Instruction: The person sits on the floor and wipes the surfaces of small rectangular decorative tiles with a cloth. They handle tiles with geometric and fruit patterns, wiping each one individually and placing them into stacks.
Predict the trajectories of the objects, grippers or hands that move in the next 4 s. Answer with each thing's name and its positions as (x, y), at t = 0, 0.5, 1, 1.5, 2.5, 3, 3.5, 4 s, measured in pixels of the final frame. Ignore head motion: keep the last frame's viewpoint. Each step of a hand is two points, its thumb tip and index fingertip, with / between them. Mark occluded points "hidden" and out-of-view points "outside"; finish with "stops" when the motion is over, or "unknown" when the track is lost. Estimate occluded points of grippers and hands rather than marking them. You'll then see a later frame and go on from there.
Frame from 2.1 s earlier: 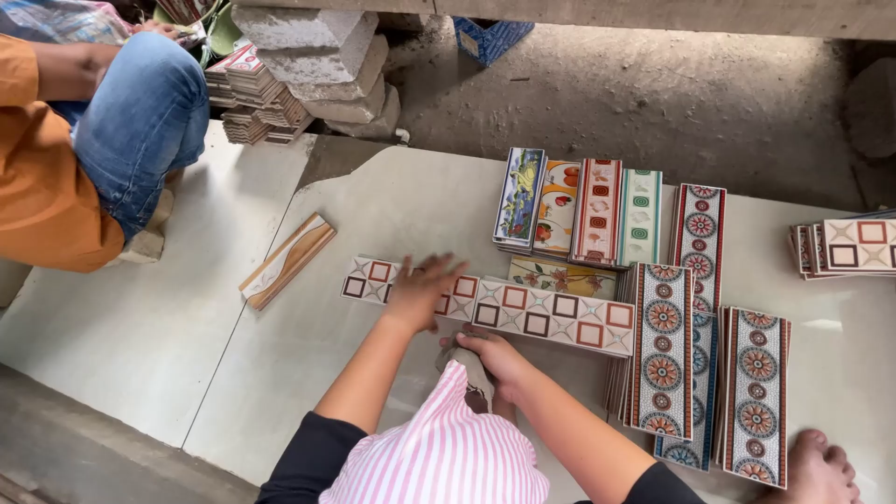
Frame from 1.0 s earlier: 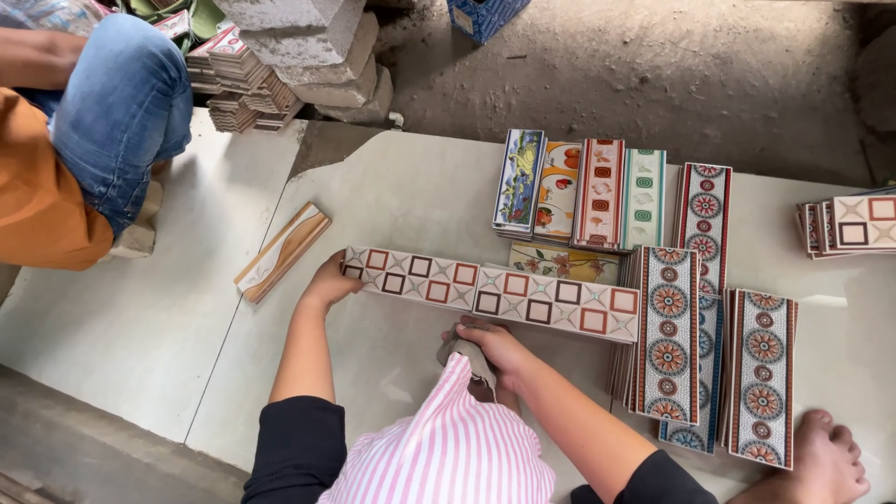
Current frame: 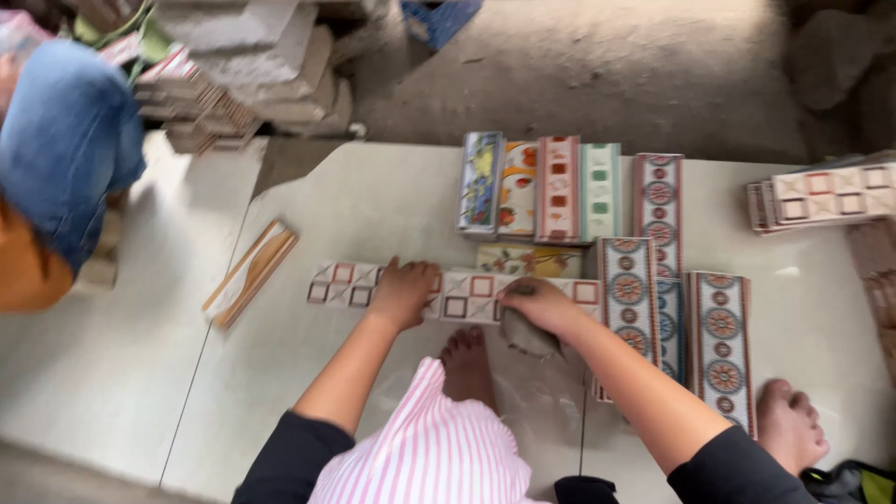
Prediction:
grey cloth: (528, 330) (888, 312) hidden hidden (776, 297) (748, 277) (888, 452) (886, 341)
white tile with squares and stars: (837, 193) (837, 193) (841, 191) (832, 200) (822, 209) (796, 198) (705, 248) (753, 262)
left hand: (417, 316)/(434, 270) (566, 293)/(602, 238) (825, 289)/(807, 266) (759, 311)/(770, 302) (744, 292)/(757, 289) (752, 279)/(766, 275) (750, 224)/(836, 213) (866, 285)/outside
right hand: (493, 297)/(498, 294) (807, 275)/(832, 258) (805, 242)/(801, 189) (779, 262)/(791, 218) (807, 252)/(805, 258) (777, 233)/(772, 234) (830, 362)/(796, 349) outside

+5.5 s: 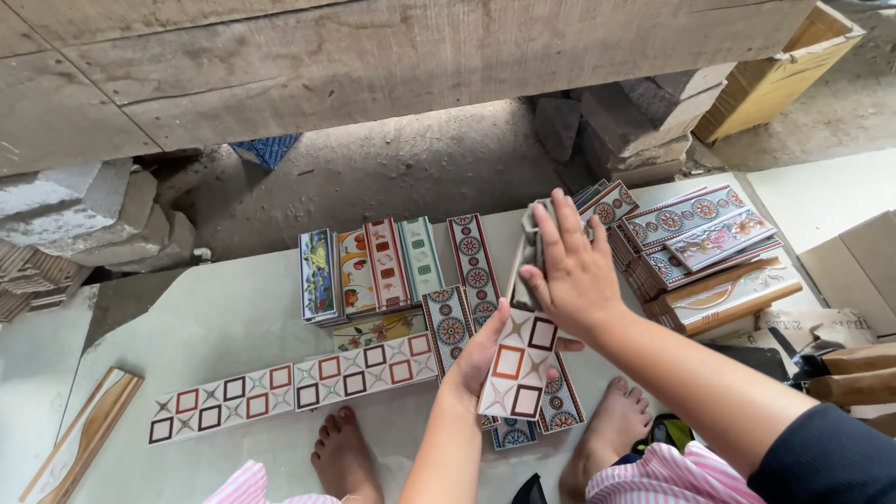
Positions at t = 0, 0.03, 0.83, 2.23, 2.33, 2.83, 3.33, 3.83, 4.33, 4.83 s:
grey cloth: (528, 263) (534, 252) (548, 284) (493, 336) (498, 296) (514, 256) (513, 265) (470, 306) (423, 349) hidden
white tile with squares and stars: (528, 319) (529, 319) (559, 346) (504, 302) (507, 306) (512, 222) (491, 225) (500, 227) (449, 267) (420, 301)
left hand: (509, 305)/(559, 308) (513, 311)/(560, 313) (558, 376)/(580, 352) (474, 287)/(531, 280) (470, 286)/(534, 285) (496, 203)/(537, 199) (490, 196)/(490, 201) (489, 220)/(502, 224) (417, 251)/(475, 260) (391, 271)/(462, 293)
right hand: (520, 270)/(538, 207) (523, 265)/(543, 202) (533, 321)/(524, 294) (508, 340)/(473, 306) (527, 309)/(489, 268) (509, 272)/(507, 220) (514, 263)/(515, 226) (506, 279)/(510, 226) (423, 399)/(405, 326) (409, 369)/(380, 316)

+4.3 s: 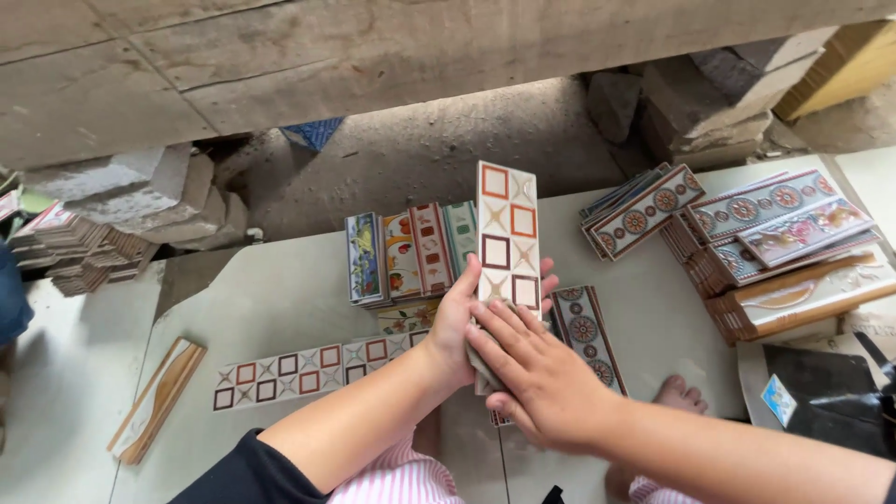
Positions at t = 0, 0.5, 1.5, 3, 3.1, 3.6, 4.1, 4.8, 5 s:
grey cloth: (484, 357) hidden hidden (558, 157) (540, 224) (558, 274) (568, 291) (552, 308) (547, 319)
white tile with squares and stars: (508, 269) (478, 303) (517, 340) (523, 218) (519, 256) (533, 304) (521, 317) (531, 318) (523, 314)
left hand: (476, 252)/(536, 261) (449, 272)/(522, 296) (494, 305)/(547, 347) (483, 178)/(558, 193) (473, 214)/(553, 225) (495, 259)/(575, 286) (491, 271)/(563, 297) (498, 281)/(561, 311) (495, 280)/(548, 309)
right hand: (484, 409)/(466, 332) (467, 374)/(439, 320) (565, 350)/(553, 323) (548, 116)/(576, 94) (525, 186)/(550, 169) (530, 234)/(564, 234) (518, 268)/(545, 258) (510, 293)/(528, 280) (482, 390)/(499, 373)

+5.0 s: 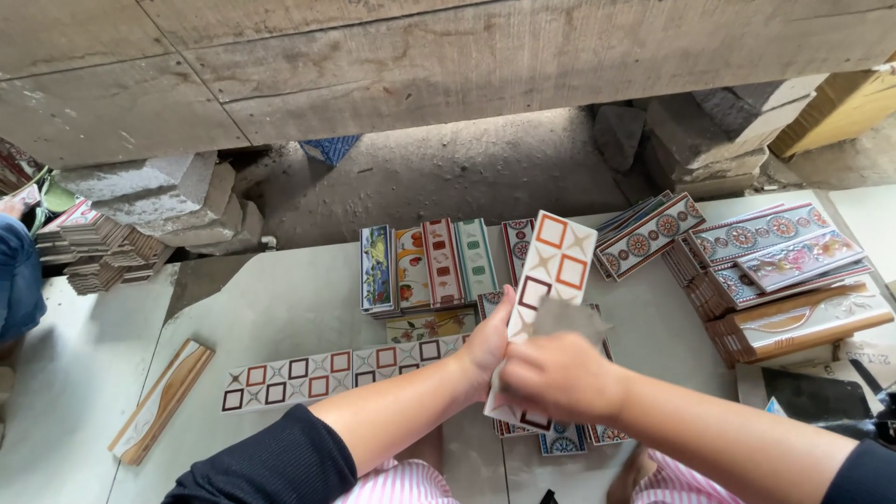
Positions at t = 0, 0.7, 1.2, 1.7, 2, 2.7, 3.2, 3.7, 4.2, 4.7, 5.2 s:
grey cloth: (567, 325) (583, 282) (596, 273) (551, 331) (549, 351) (550, 342) (557, 342) (580, 334) (562, 365) (551, 381) (640, 397)
white tile with squares and stars: (543, 319) (539, 338) (543, 340) (537, 327) (535, 320) (537, 310) (515, 305) (526, 332) (457, 336) (428, 356) (426, 360)
left hand: (518, 286)/(567, 316) (526, 294)/(573, 323) (519, 296)/(582, 326) (508, 288)/(559, 329) (505, 280)/(570, 321) (504, 282)/(572, 315) (482, 272)/(549, 295) (516, 289)/(562, 319) (460, 320)/(459, 310) (421, 380)/(430, 327) (415, 387)/(417, 337)
right hand: (502, 389)/(519, 374) (564, 285)/(578, 269) (576, 266)/(591, 267) (530, 328)/(546, 321) (489, 434)/(505, 415) (478, 424)/(497, 409) (511, 429)/(528, 410) (551, 303)/(563, 290) (526, 309)/(536, 324) (511, 343)/(518, 366) (589, 360)/(602, 374)

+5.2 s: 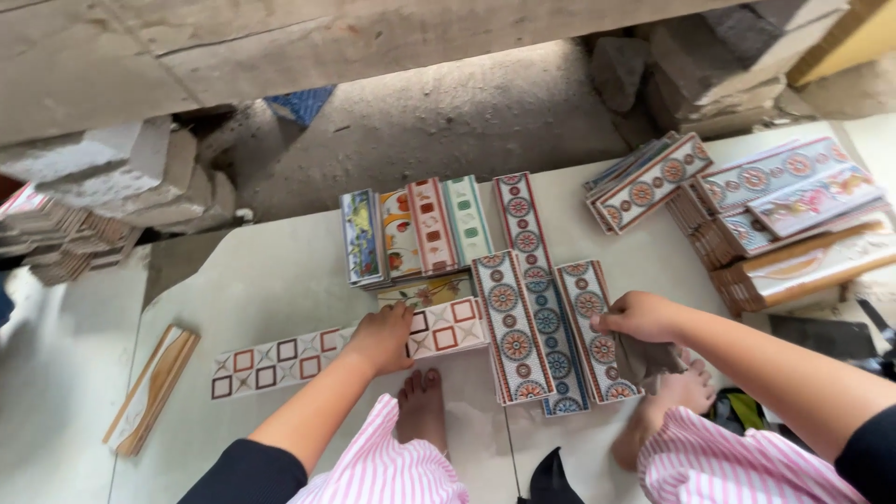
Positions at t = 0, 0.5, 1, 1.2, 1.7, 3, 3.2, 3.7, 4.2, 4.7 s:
grey cloth: (647, 358) (727, 348) hidden hidden hidden (716, 170) (575, 170) (513, 285) (604, 268) (715, 295)
white tile with squares and stars: (420, 332) (398, 332) stops
pink tile with fish and flowers: (815, 200) (815, 200) (815, 200) (818, 194) (826, 217) (600, 270) (535, 280) (494, 274) (522, 319) (578, 344)
left hand: (410, 363)/(408, 310) (482, 317)/(483, 272) (610, 331)/(597, 309) (644, 330)/(630, 310) (612, 319)/(595, 302) (606, 203)/(649, 196) (519, 214)/(570, 211) (453, 219)/(522, 217) (518, 257)/(563, 260) (564, 266)/(634, 275)
right hand: (592, 324)/(605, 336) (700, 303)/(711, 297) (746, 276)/(772, 205) (749, 270)/(774, 213) (808, 270)/(808, 245) (707, 95)/(741, 86) (574, 188)/(569, 126) (514, 320)/(488, 292) (601, 272)/(597, 245) (706, 299)/(724, 236)

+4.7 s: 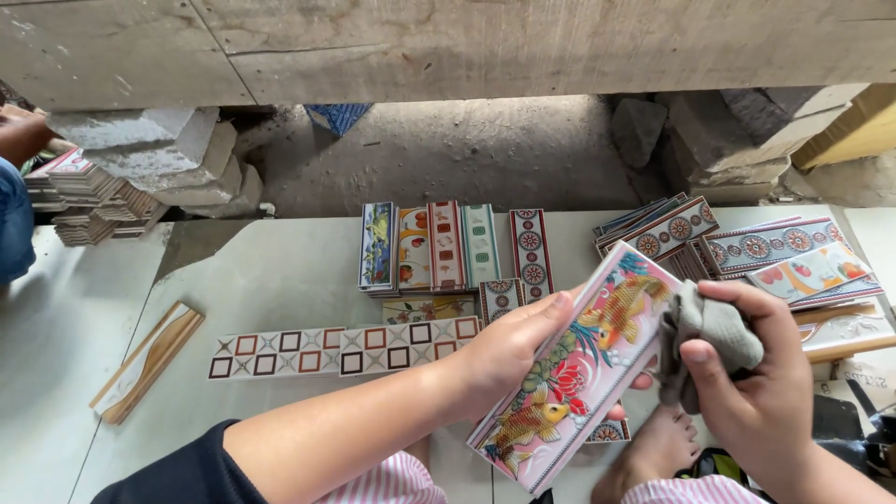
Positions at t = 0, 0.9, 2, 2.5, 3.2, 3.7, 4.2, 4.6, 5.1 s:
grey cloth: (703, 340) (549, 419) (569, 291) (546, 333) (522, 392) (499, 447) (521, 443) (526, 436) (564, 289)
pink tile with fish and flowers: (577, 368) (556, 327) (546, 353) (548, 341) (553, 329) (530, 337) (512, 317) (503, 328) (515, 370)
left hand: (575, 294)/(634, 312) (540, 270)/(577, 279) (543, 286)/(587, 322) (533, 280)/(584, 304) (530, 276)/(587, 310) (530, 291)/(553, 321) (502, 273)/(514, 304) (495, 281)/(518, 306) (529, 299)/(552, 314)
right hand: (695, 343)/(716, 290) (559, 436)/(553, 418) (568, 297)/(586, 287) (541, 343)/(553, 318) (521, 406)/(504, 399) (511, 445)/(499, 442) (498, 450)/(492, 430) (516, 447)/(500, 421) (554, 291)/(552, 267)

